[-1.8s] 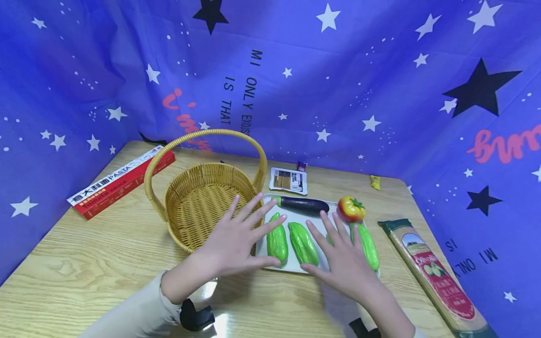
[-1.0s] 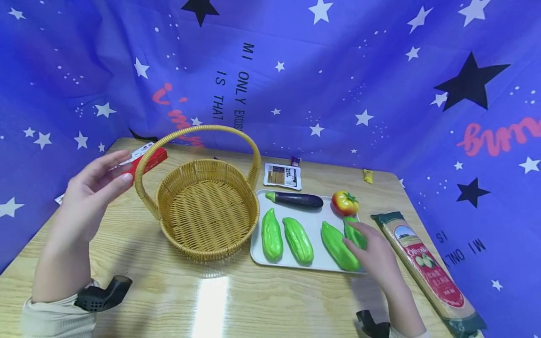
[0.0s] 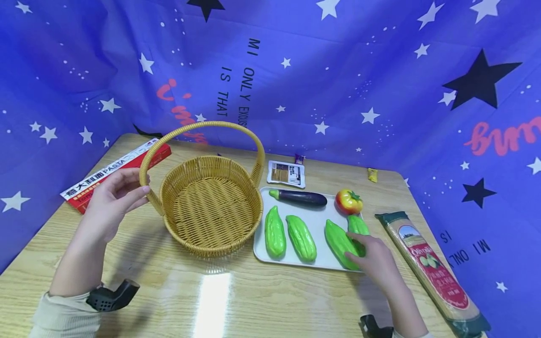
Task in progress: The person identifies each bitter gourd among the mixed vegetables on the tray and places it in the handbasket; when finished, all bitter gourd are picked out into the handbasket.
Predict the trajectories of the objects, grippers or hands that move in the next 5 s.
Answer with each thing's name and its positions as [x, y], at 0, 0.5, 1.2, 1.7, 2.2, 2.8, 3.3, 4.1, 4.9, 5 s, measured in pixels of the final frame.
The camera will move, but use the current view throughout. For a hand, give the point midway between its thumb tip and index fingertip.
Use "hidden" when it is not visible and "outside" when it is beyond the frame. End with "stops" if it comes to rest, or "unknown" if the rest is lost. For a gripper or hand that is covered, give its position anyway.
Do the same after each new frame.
green bitter gourd: [359, 232] [359, 232] [359, 232] [359, 236] [359, 237] [365, 229] [335, 203] [252, 186] [201, 196] [203, 203]
right hand: [353, 241] [350, 242] [351, 240] [366, 235] [365, 238] [375, 230] [350, 206] [275, 186] [224, 188] [224, 193]

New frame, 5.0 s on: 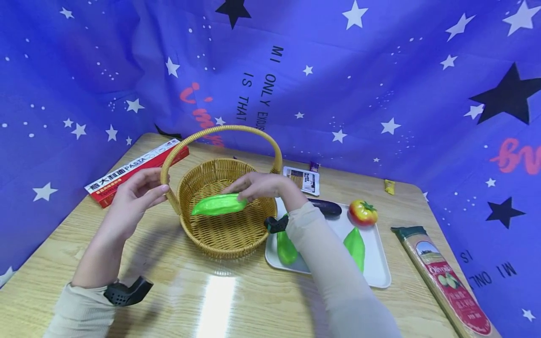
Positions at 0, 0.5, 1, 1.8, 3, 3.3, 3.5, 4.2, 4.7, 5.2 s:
green bitter gourd: [220, 205] [228, 235] stops
green bitter gourd: [355, 250] [355, 250] [355, 250] [355, 250] [355, 250] [355, 250] [355, 250] [359, 254] [357, 252] [365, 245]
right hand: [240, 196] [243, 223] [238, 219] [271, 169] [389, 233] [381, 241] [378, 243] [367, 248] [366, 251] [373, 242]

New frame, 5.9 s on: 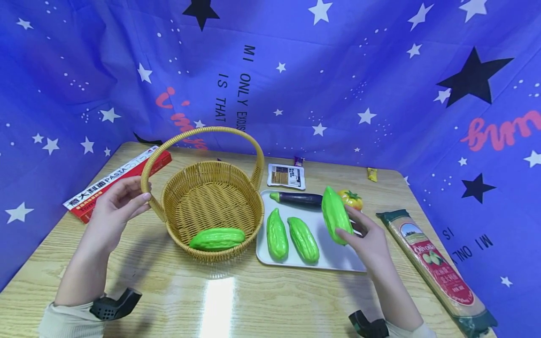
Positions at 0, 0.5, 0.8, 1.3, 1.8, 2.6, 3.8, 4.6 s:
green bitter gourd: [336, 216] [322, 209] [313, 207] [299, 201] [281, 195] [264, 184] [222, 194] [204, 205]
right hand: [347, 214] [333, 209] [323, 208] [310, 203] [294, 195] [278, 185] [238, 191] [220, 199]

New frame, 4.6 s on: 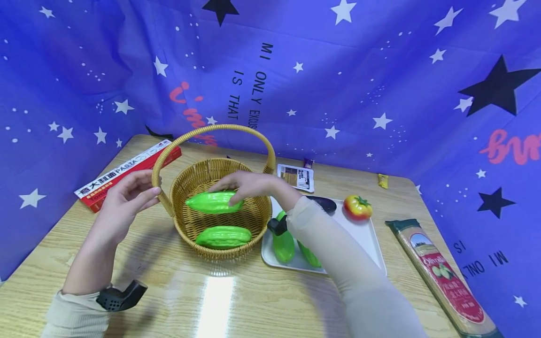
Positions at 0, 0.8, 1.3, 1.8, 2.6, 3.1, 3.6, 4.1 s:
green bitter gourd: [214, 203] [217, 214] [222, 219] stops
right hand: [229, 198] [230, 207] [236, 212] [233, 210] [235, 162] [282, 176] [319, 195] [339, 216]

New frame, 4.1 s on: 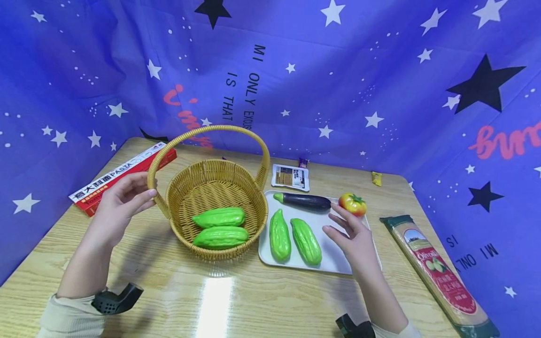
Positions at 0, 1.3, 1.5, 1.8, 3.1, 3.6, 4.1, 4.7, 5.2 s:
green bitter gourd: [306, 241] [307, 241] [307, 242] [307, 242] [313, 215] [305, 206] [294, 198] [272, 193] [259, 190]
right hand: [334, 213] [316, 238] [315, 238] [317, 238] [323, 214] [316, 207] [306, 199] [286, 194] [275, 190]

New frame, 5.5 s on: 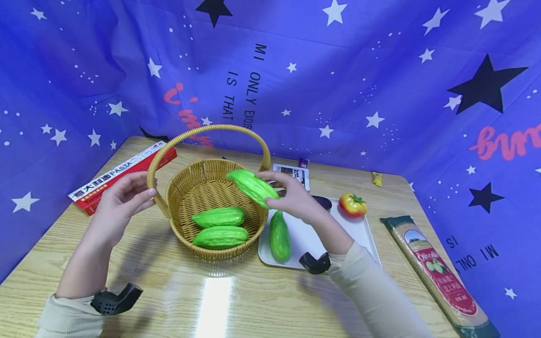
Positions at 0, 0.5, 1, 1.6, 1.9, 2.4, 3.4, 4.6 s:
green bitter gourd: [254, 189] [238, 180] [226, 179] [215, 180] [213, 184] [215, 194] [218, 202] [218, 202]
right hand: [269, 188] [256, 180] [243, 178] [233, 178] [230, 181] [230, 189] [227, 193] [249, 183]

